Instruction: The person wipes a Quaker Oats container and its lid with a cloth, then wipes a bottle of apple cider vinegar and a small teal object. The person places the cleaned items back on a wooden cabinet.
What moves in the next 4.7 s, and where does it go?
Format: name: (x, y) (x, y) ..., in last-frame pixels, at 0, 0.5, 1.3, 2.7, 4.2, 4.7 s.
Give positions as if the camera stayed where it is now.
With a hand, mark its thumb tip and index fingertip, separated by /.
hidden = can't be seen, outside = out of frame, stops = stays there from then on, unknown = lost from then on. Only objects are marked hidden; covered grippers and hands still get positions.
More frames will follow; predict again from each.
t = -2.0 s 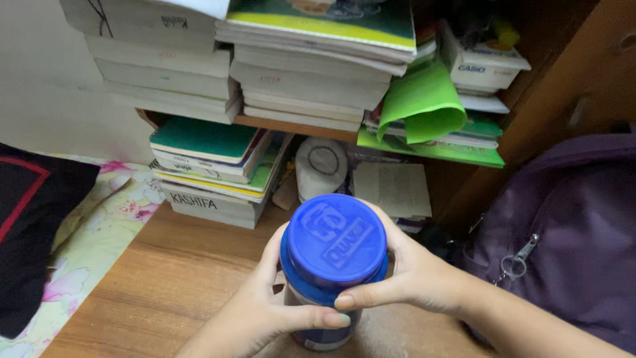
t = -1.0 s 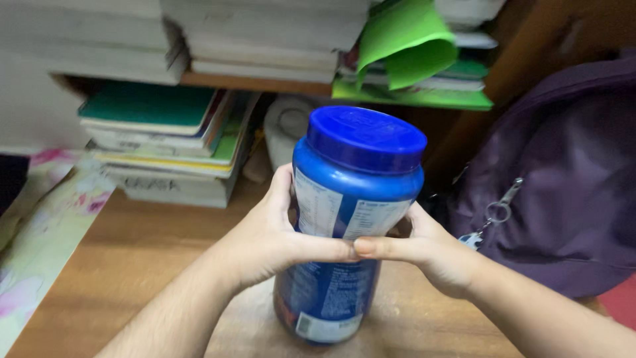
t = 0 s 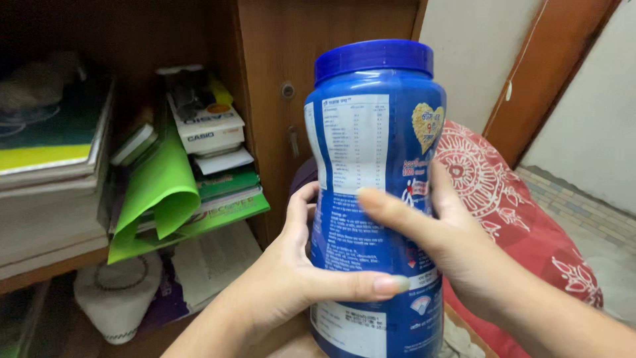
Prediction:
blue Quaker Oats container: (376, 199) (402, 138) (421, 70) outside outside outside
left hand: (380, 287)/(336, 187) (372, 140)/(392, 135) (380, 62)/(365, 65) outside outside (372, 21)/(361, 44)
right hand: (375, 198)/(386, 155) (425, 200)/(437, 133) (419, 157)/(447, 74) outside outside (418, 21)/(416, 3)

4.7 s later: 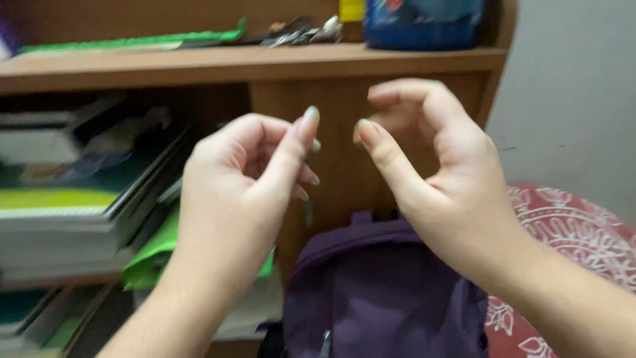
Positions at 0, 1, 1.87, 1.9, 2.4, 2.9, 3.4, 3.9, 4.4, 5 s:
left hand: (312, 132)/(312, 149) outside outside outside outside outside unknown
right hand: (366, 135)/(375, 109) outside outside outside outside outside unknown

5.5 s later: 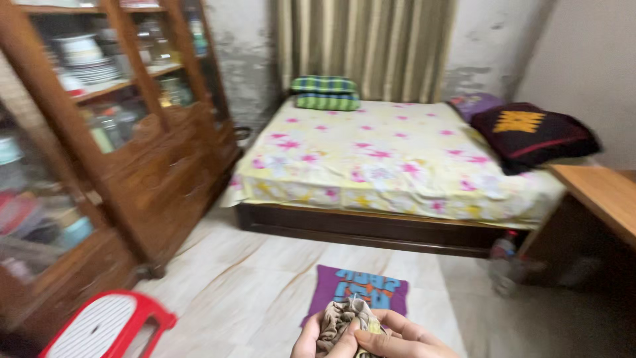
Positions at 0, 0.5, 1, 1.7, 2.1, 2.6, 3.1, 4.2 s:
crumpled grey-beige cloth: (348, 328) (246, 330) (219, 335) (317, 356) outside outside outside outside
left hand: (352, 322)/(341, 304) (249, 327)/(241, 309) (220, 330)/(212, 315) (321, 349)/(314, 327) outside outside outside outside
right hand: (365, 323)/(355, 316) (254, 318)/(246, 321) (225, 325)/(218, 328) (329, 351)/(319, 343) outside outside outside outside

